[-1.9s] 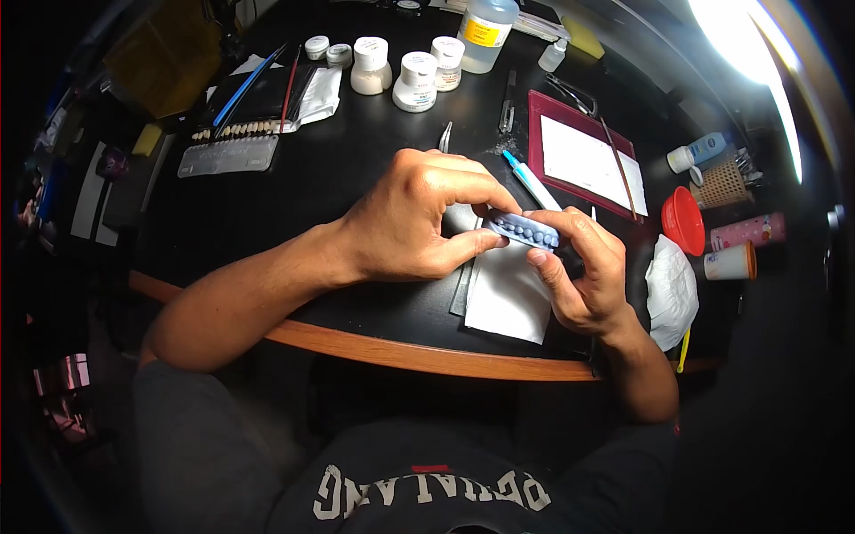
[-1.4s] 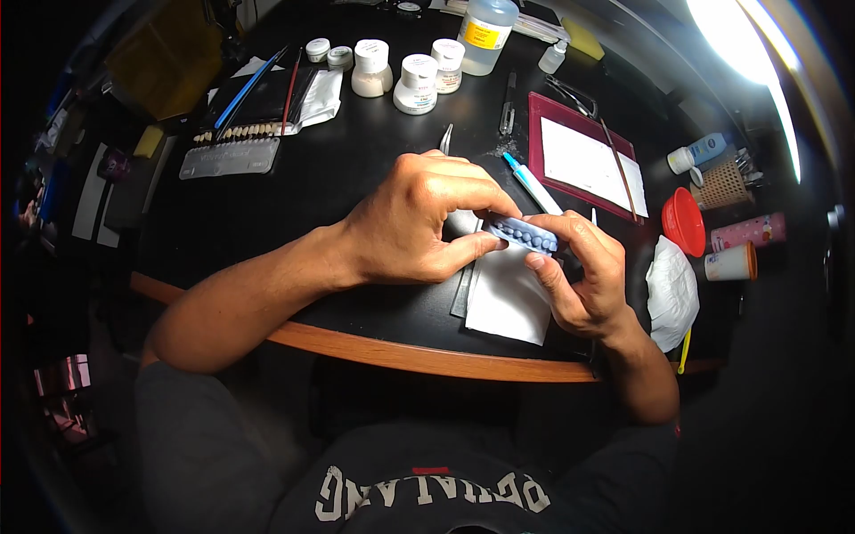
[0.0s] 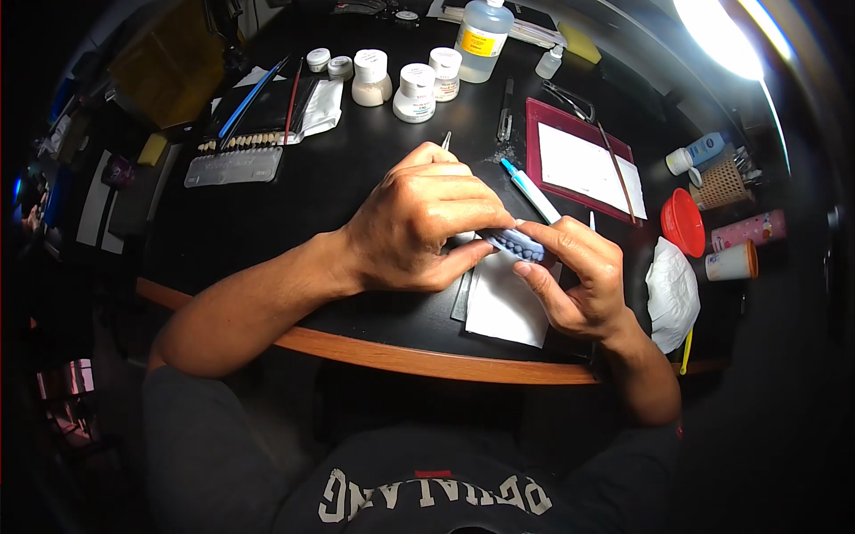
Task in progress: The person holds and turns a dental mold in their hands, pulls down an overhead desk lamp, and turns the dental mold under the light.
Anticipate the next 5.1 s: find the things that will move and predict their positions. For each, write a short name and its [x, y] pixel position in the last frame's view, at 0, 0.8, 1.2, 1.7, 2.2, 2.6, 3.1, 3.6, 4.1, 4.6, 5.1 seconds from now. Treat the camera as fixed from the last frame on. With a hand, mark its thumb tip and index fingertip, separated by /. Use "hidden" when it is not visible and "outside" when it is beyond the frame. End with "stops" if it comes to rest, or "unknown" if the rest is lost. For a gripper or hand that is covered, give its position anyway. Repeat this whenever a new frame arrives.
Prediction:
left hand: [479, 243]/[505, 228] [484, 246]/[506, 225] [488, 250]/[504, 223] [483, 244]/[498, 214] [480, 245]/[495, 220] [482, 244]/[499, 215] [488, 243]/[505, 214] [490, 241]/[502, 213] [493, 240]/[504, 210] [497, 244]/[509, 208] [488, 242]/[502, 214]
right hand: [517, 268]/[520, 227] [518, 266]/[521, 224] [520, 259]/[522, 219] [527, 251]/[533, 219] stops

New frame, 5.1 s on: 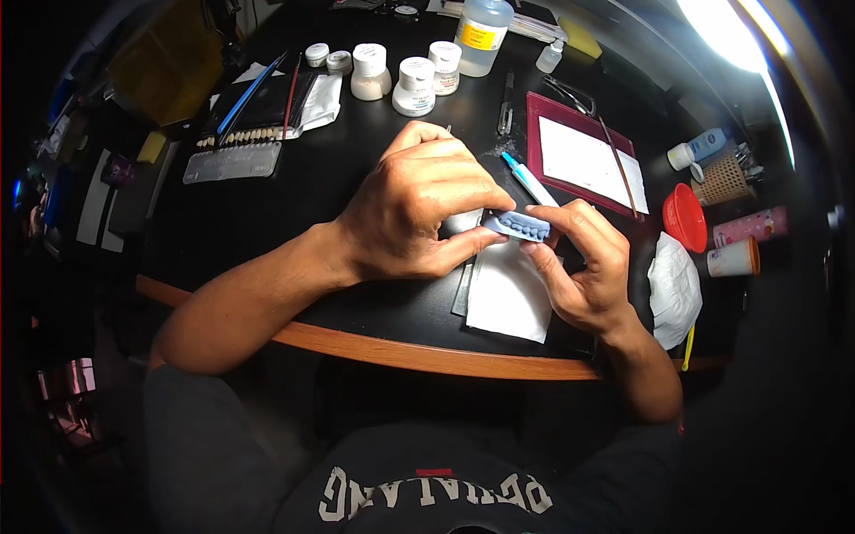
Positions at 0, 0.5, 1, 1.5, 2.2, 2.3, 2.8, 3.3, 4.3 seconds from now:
left hand: [488, 235]/[502, 208] [487, 241]/[503, 212] [494, 239]/[513, 204] [495, 235]/[509, 202] [497, 242]/[505, 203] [498, 250]/[507, 205] [500, 260]/[512, 206] [496, 249]/[511, 213] [495, 238]/[515, 189]

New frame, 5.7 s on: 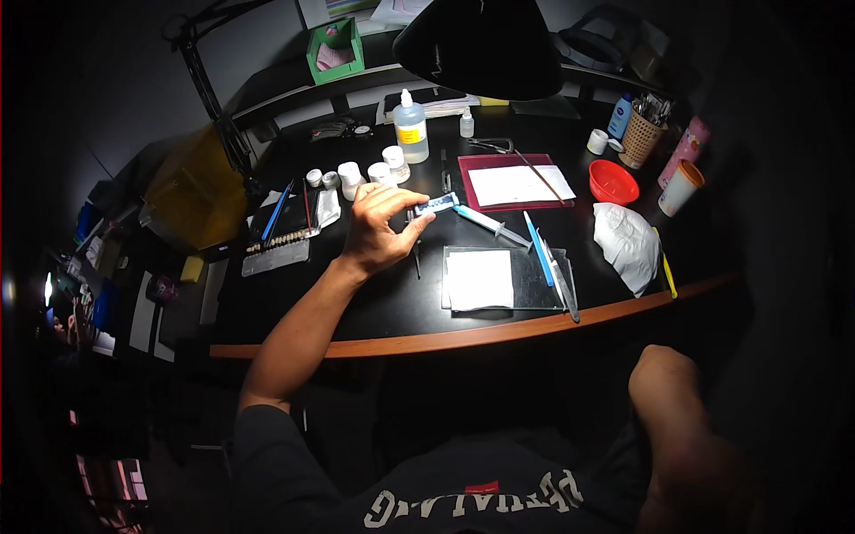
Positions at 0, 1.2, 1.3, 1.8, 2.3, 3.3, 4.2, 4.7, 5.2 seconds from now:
blue dental mold: [437, 204] [428, 276] [440, 285] [467, 298] [457, 296] [457, 297] [453, 297] [441, 287] [440, 285]
white syringe with blue tip: [492, 224] [492, 224] [492, 224] [492, 224] [492, 224] [492, 224] [602, 243] [606, 292] [606, 292]
glass slab: [521, 279] [521, 279] [521, 279] [521, 279] [521, 279] [521, 279] [521, 279] [521, 279] [540, 263]
folded white tissue: [480, 279] [480, 279] [480, 279] [480, 279] [480, 279] [480, 279] [480, 279] [480, 279] [504, 262]
metal hand tool: [562, 283] [562, 283] [562, 283] [573, 268] [576, 268] hidden [578, 282] [578, 282] [580, 261]
left hand: [429, 218]/[423, 205] [426, 282]/[423, 277] [430, 289]/[425, 282] [462, 300]/[460, 292] [452, 300]/[449, 292] [451, 303]/[445, 294] [445, 304]/[441, 294] [438, 297]/[430, 288] [435, 295]/[428, 286]

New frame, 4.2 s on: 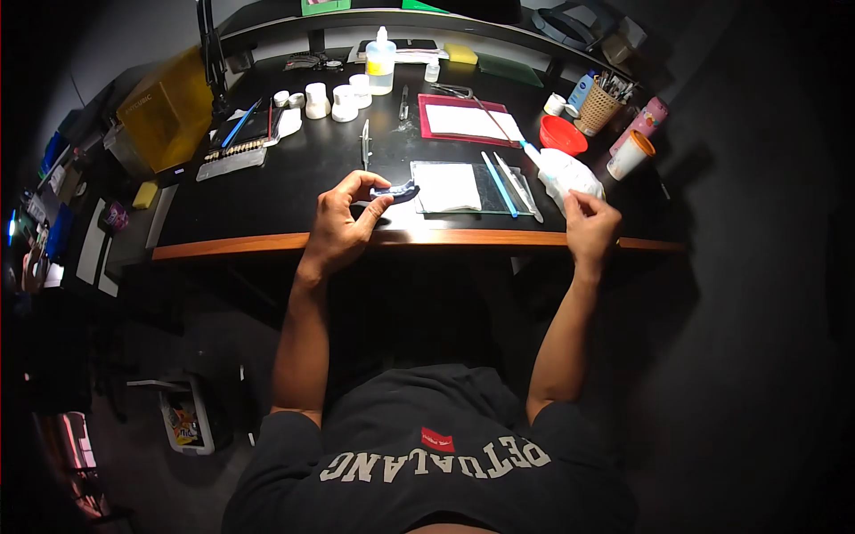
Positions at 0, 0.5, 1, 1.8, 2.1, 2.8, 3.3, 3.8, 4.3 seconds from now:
blue dental mold: [397, 192] [386, 183] [385, 182] [396, 192] [406, 209] stops
white syringe with blue tip: [545, 168] [544, 185] stops
light blue handled tool: [501, 186] [501, 186] [499, 167] [505, 166] [511, 183] stops
left hand: [389, 197]/[385, 189] [382, 191]/[376, 183] [380, 189]/[374, 182] [390, 203]/[385, 188] [397, 219]/[395, 202] [398, 224]/[397, 196] [387, 218]/[379, 158] [395, 225]/[393, 184] [396, 224]/[395, 203]
right hand: [565, 193]/[569, 188] [507, 206]/[510, 195] [480, 201]/[483, 188] [482, 203]/[486, 181] [421, 220]/[417, 192] [427, 220]/[425, 203] [428, 221]/[427, 209] [427, 221]/[424, 204] [428, 220]/[424, 201]

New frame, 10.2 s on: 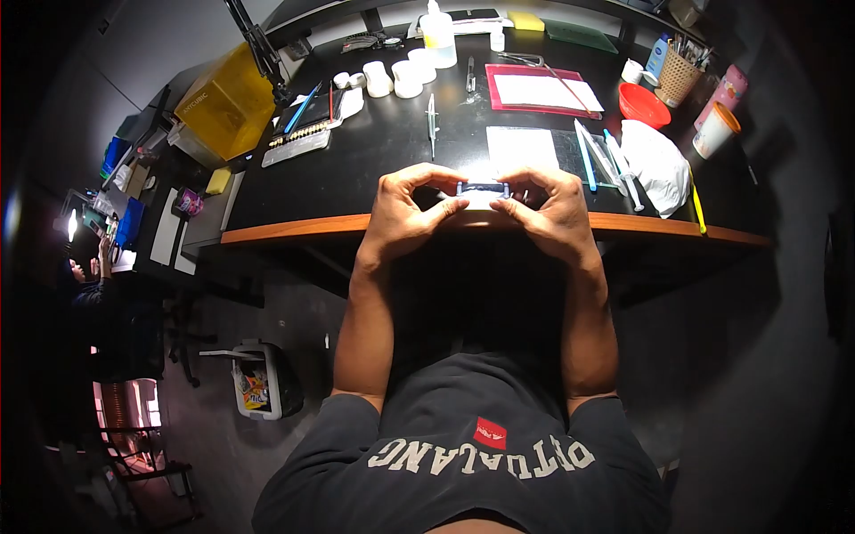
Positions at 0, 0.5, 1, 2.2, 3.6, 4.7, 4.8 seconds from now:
left hand: [465, 204]/[463, 180] [465, 205]/[463, 181] [464, 201]/[463, 180] [462, 182]/[459, 186] [465, 205]/[460, 185] stops

